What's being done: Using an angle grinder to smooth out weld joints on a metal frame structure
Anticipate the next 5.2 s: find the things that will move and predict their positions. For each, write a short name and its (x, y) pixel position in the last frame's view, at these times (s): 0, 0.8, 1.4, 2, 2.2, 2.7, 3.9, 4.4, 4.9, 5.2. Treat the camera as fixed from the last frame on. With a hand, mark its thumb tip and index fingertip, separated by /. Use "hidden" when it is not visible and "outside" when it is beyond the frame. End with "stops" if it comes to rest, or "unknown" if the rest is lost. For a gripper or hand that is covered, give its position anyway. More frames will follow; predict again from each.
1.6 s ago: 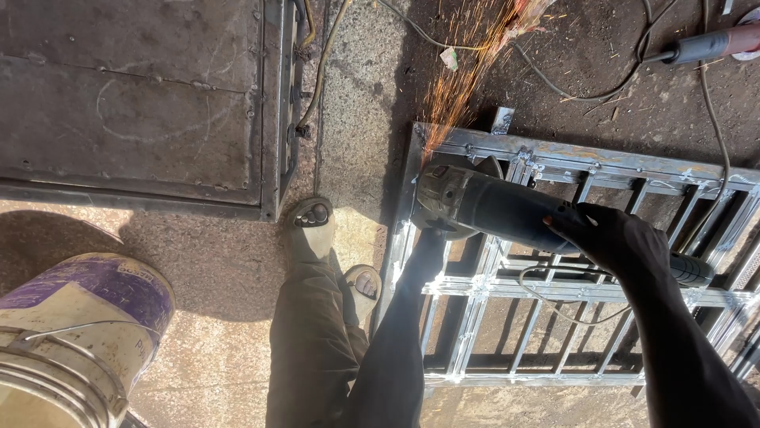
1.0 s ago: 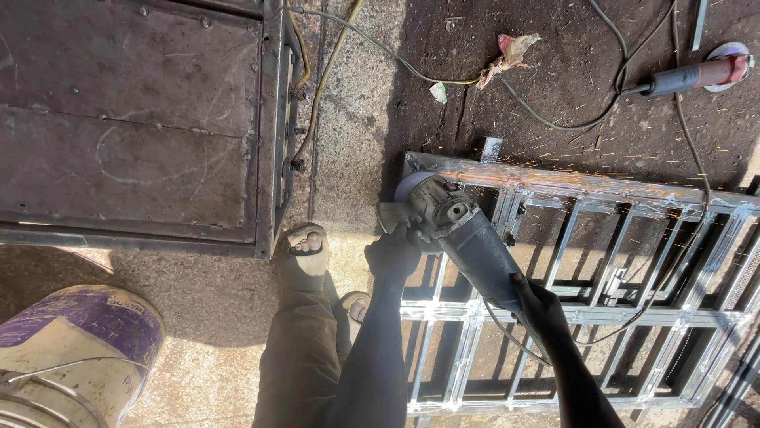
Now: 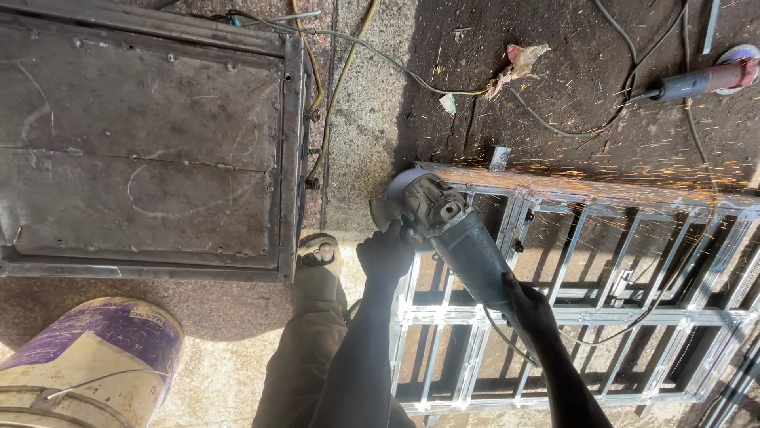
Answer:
large blue-gray angle grinder: (471, 252) (481, 245) (489, 251) (487, 247) (484, 242) (477, 248) (482, 270) (480, 271) (477, 268) (467, 265)
left hand: (404, 229)/(396, 235) (418, 237)/(408, 242) (422, 237)/(414, 243) (424, 227)/(414, 230) (419, 232)/(409, 235) (412, 224)/(406, 227) (417, 250)/(411, 246) (418, 246)/(410, 244) (420, 233)/(409, 240) (415, 233)/(406, 237)
right hand: (509, 275)/(499, 293) (525, 261)/(525, 283) (528, 266)/(532, 280) (525, 266)/(527, 283) (528, 262)/(533, 277) (514, 273)/(504, 300) (518, 295)/(506, 297) (517, 295)/(504, 317) (514, 291)/(496, 323) (521, 294)/(504, 318)

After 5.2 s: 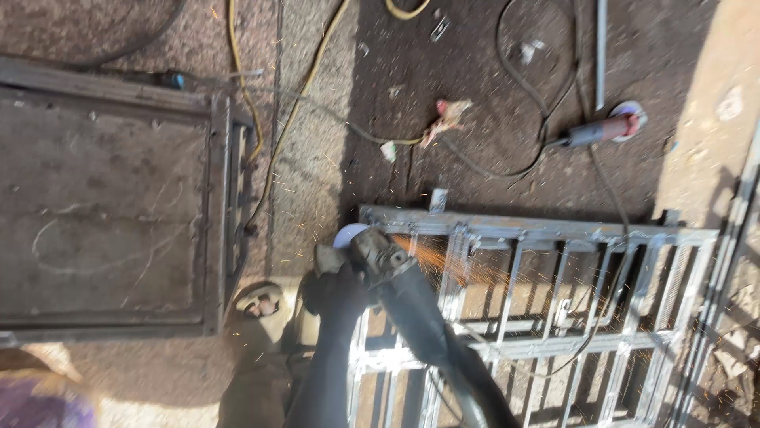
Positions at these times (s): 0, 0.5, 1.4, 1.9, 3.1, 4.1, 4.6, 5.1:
large blue-gray angle grinder: (412, 303) (417, 305) (411, 297) (412, 300) (441, 302) (472, 306) stops
left hand: (359, 275)/(350, 279) (359, 277)/(355, 281) (350, 264)/(344, 253) (367, 264)/(351, 262) (386, 277)/(373, 276) (415, 283)/(408, 290) (420, 279)/(408, 284) (417, 277)/(409, 278)
right hand: (466, 329)/(453, 355) (450, 333)/(439, 358) (442, 325)/(420, 361) (441, 334)/(422, 361) (472, 328)/(462, 334) (507, 337)/(494, 352) (508, 334)/(500, 364) (496, 339)/(487, 367)

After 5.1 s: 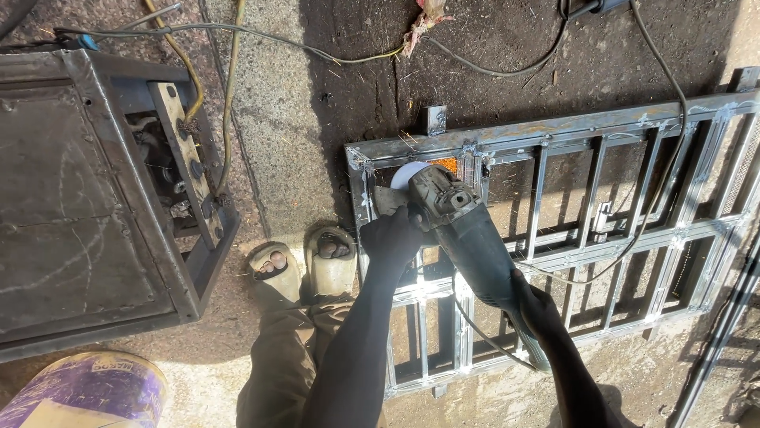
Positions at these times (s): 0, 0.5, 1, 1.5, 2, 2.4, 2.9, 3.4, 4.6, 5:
large blue-gray angle grinder: (476, 244) (478, 227) (478, 228) (470, 238) (479, 255) (458, 274) (473, 260) (501, 259) (481, 252) (491, 262)
left hand: (411, 218)/(405, 220) (412, 215)/(405, 220) (411, 215)/(404, 220) (407, 222)/(397, 227) (424, 219)/(404, 216) (434, 217)/(420, 214) (474, 204)/(469, 187) (512, 197)/(497, 183) (496, 200)/(492, 190) (511, 206)/(494, 195)
right hand: (508, 271)/(503, 301) (523, 248)/(523, 283) (521, 254)/(519, 287) (514, 260)/(506, 281) (522, 309)/(504, 301) (482, 325)/(444, 340) (471, 302)/(442, 307) (505, 303)/(479, 307) (474, 291)/(455, 284) (490, 301)/(466, 292)

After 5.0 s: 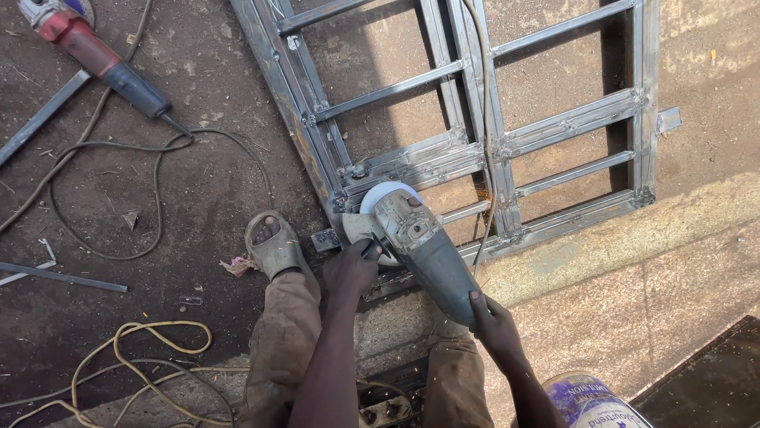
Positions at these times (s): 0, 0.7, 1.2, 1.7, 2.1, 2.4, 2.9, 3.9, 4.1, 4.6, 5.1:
large blue-gray angle grinder: (437, 265) (447, 259) (435, 267) (471, 271) (493, 237) (494, 231) (495, 216) (498, 206) (494, 212) (454, 265) (455, 255)
left hand: (378, 245)/(373, 248) (389, 238)/(384, 235) (377, 246)/(367, 250) (413, 255)/(408, 257) (431, 243)/(424, 237) (428, 242)/(430, 236) (435, 242)/(437, 234) (440, 235)/(444, 227) (438, 239)/(439, 256) (399, 262)/(395, 276) (399, 246)/(394, 256)
right hand: (473, 291)/(463, 311) (480, 289)/(474, 318) (478, 299)/(467, 310) (515, 305)/(506, 309) (540, 257)/(559, 254) (540, 253)/(557, 243) (544, 228)/(571, 213) (551, 217)/(579, 194) (544, 223)/(566, 212) (498, 291)/(495, 306) (491, 284)/(496, 313)

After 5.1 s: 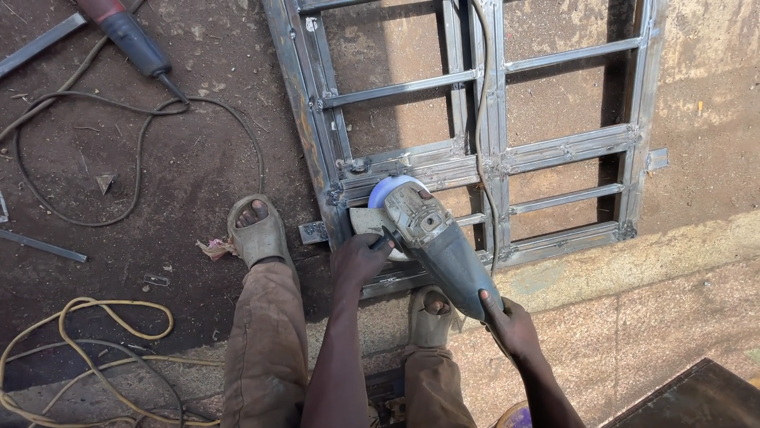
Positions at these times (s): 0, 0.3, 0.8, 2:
large blue-gray angle grinder: (449, 258) (448, 258) (448, 255) (413, 318)
left hand: (392, 242)/(385, 253) (393, 239)/(381, 252) (399, 236)/(387, 233) (469, 231)/(456, 215)
right hand: (483, 291)/(483, 323) (479, 293)/(478, 324) (477, 291)/(477, 312) (407, 419)/outside

